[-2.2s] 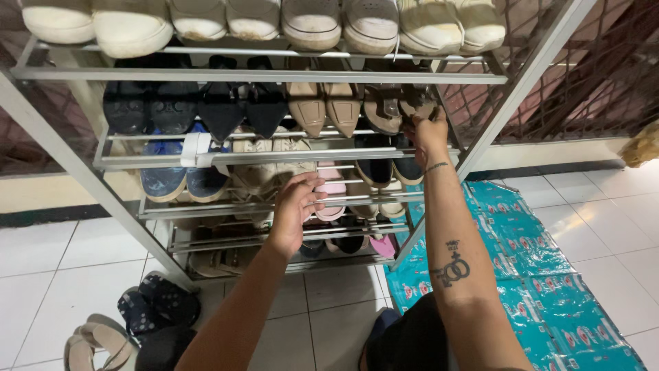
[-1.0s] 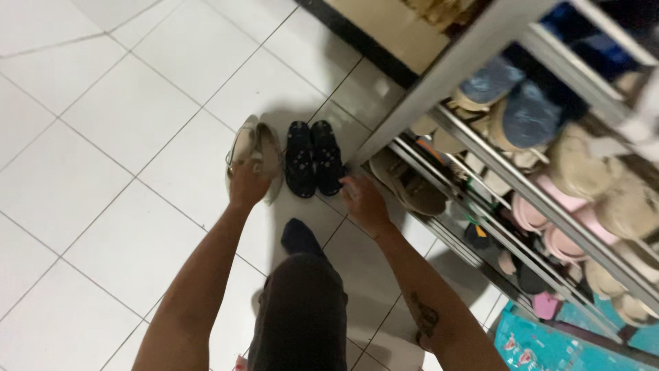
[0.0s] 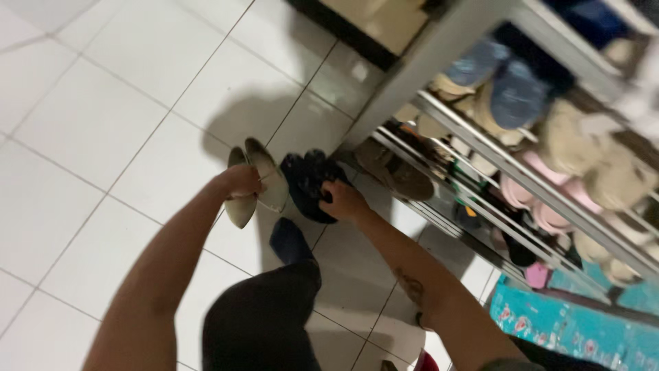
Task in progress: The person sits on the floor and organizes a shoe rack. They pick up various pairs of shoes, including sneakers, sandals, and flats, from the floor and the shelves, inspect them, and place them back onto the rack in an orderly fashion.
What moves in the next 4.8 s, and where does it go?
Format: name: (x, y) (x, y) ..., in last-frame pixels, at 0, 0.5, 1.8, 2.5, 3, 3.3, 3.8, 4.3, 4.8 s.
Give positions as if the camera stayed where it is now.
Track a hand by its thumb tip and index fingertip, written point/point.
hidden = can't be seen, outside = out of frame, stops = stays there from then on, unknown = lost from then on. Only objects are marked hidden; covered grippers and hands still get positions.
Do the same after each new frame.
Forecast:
pair of beige pointed flats: (254, 183) (335, 210) (396, 280) stops
pair of black patterned sandals: (312, 183) (404, 249) (434, 314) stops
left hand: (264, 186)/(256, 185) (351, 216)/(344, 211) (448, 235)/(448, 229) outside outside outside outside outside outside
right hand: (319, 205)/(325, 194) (404, 252)/(409, 243) (454, 260)/(453, 252) outside outside outside outside outside outside

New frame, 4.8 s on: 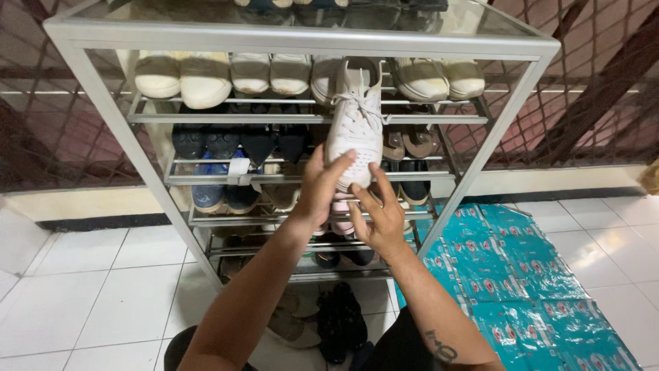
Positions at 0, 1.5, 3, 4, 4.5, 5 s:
white perforated sneaker: (355, 124) (258, 204) (280, 284) (283, 304) (274, 300) (218, 306)
white perforated sneaker: (325, 79) (334, 71) (326, 267) (313, 296) (301, 291) (301, 291)
left hand: (351, 153)/(349, 141) (249, 240)/(256, 222) (278, 308)/(280, 302) (296, 319)/(288, 324) (288, 296)/(276, 299) (237, 166)/(228, 151)
right hand: (352, 199)/(360, 181) (321, 95)/(342, 58) (349, 310)/(355, 286) (334, 311)/(335, 295) (315, 251)/(318, 241) (284, 147)/(289, 131)

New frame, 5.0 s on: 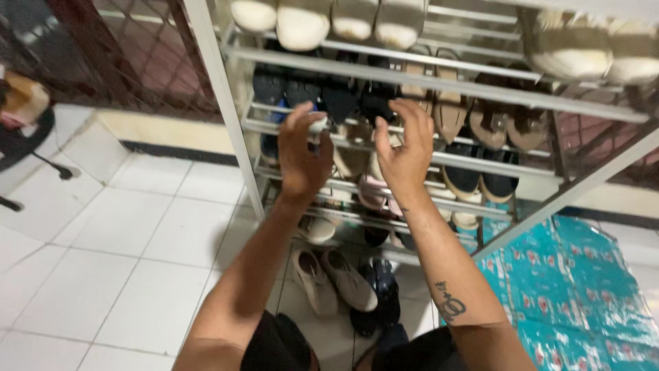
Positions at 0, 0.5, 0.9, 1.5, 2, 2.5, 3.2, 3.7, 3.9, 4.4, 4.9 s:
pale yellow canvas sneaker: (253, 12) outside outside outside (262, 9) (227, 93) (210, 232) (229, 273) (241, 288) (252, 282) (245, 295)
pale yellow canvas sneaker: (304, 23) outside outside outside (338, 20) (304, 104) (245, 214) (253, 245) (255, 249) (265, 252) (274, 277)
left hand: (324, 131)/(320, 114) (269, 17)/outside (276, 18)/outside (271, 21)/outside (260, 60)/(256, 26) (235, 186)/(232, 158) (228, 269)/(217, 255) (246, 294)/(238, 287) (260, 303)/(250, 300) (260, 305)/(253, 295) (261, 272)/(259, 270)
right hand: (380, 120)/(392, 104) (297, 38)/outside (283, 25)/outside (304, 12)/outside (328, 71)/(346, 44) (311, 180)/(328, 166) (267, 252)/(270, 234) (267, 271)/(270, 253) (266, 271)/(270, 256) (275, 277)/(277, 264) (282, 255)/(285, 242)

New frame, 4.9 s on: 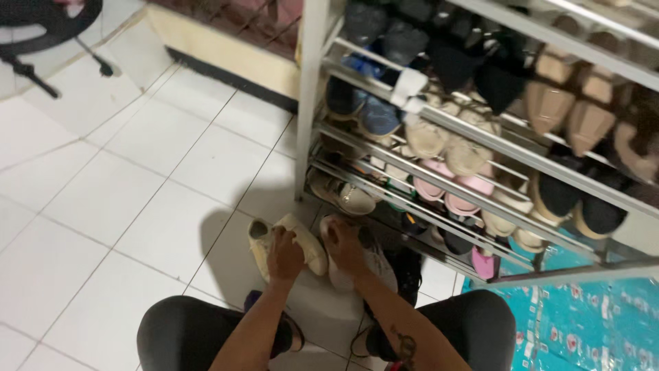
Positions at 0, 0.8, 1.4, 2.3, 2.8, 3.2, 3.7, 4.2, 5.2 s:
white lace-up sneaker: hidden outside outside outside (290, 155) (267, 214) (285, 216) (287, 218) (326, 323)
white lace-up sneaker: hidden outside outside (578, 54) (358, 155) (312, 228) (318, 218) (322, 223) hidden
left hand: (297, 244)/(296, 241) (546, 10)/outside outside (472, 127)/(487, 82) (300, 227)/(275, 204) (279, 234)/(261, 221) (297, 245)/(290, 237) (307, 247)/(289, 245) (642, 207)/outside
right hand: (325, 235)/(332, 221) (591, 34)/outside outside (535, 175)/(567, 147) (380, 233)/(387, 218) (328, 256)/(329, 231) (326, 246)/(326, 231) (332, 251)/(327, 234) outside

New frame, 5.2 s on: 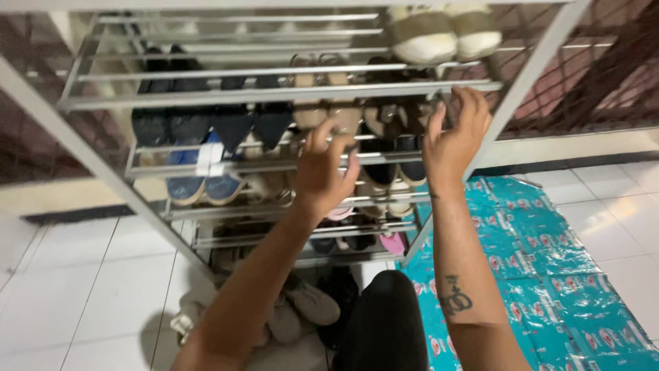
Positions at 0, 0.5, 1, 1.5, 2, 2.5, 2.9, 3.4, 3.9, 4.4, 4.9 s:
cream chunky sneaker: (422, 35) (437, 31) (410, 36) (361, 64) (256, 134) (192, 241) (132, 290) (156, 298) (198, 294) (197, 295) (183, 305)
cream chunky sneaker: (475, 31) (475, 26) (466, 35) (428, 58) (349, 113) (272, 201) (215, 254) (232, 289) (242, 279) (242, 281) (253, 292)
left hand: (354, 155)/(349, 140) (437, 63)/(444, 29) (409, 66)/(413, 32) (368, 118)/(374, 85) (288, 220)/(269, 201) (216, 310)/(212, 301) (177, 324)/(152, 318) (192, 312)/(170, 304) (239, 313)/(229, 297) (251, 308)/(237, 297) (192, 248)/(207, 259)
right hand: (440, 108)/(456, 87) (475, 55)/(482, 25) (461, 64)/(478, 28) (423, 104)/(449, 73) (366, 191)/(389, 169) (312, 261)/(304, 257) (276, 286)/(262, 277) (260, 307)/(248, 293) (269, 295)/(259, 278) (265, 301)/(260, 286) (239, 236)/(250, 242)

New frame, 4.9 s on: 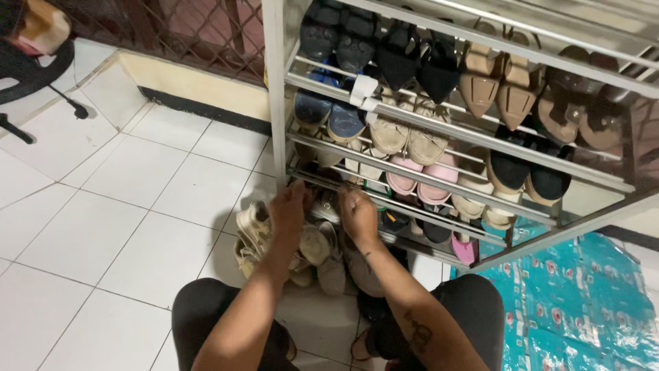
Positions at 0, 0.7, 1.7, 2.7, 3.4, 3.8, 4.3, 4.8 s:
blue sneaker with bright blue laces: (314, 100) (314, 100) (324, 123) (358, 144) (375, 73) (395, 3) outside outside
left hand: (301, 183)/(308, 199) (286, 161)/(287, 158) (297, 163)/(297, 157) (349, 199)/(313, 153) (355, 139)/(327, 80) (361, 61)/(338, 14) outside outside
right hand: (342, 191)/(347, 201) (324, 134)/(322, 135) (329, 158)/(323, 165) (357, 223)/(343, 222) (365, 187)/(366, 174) (380, 155)/(388, 104) (389, 44)/(398, 0) outside

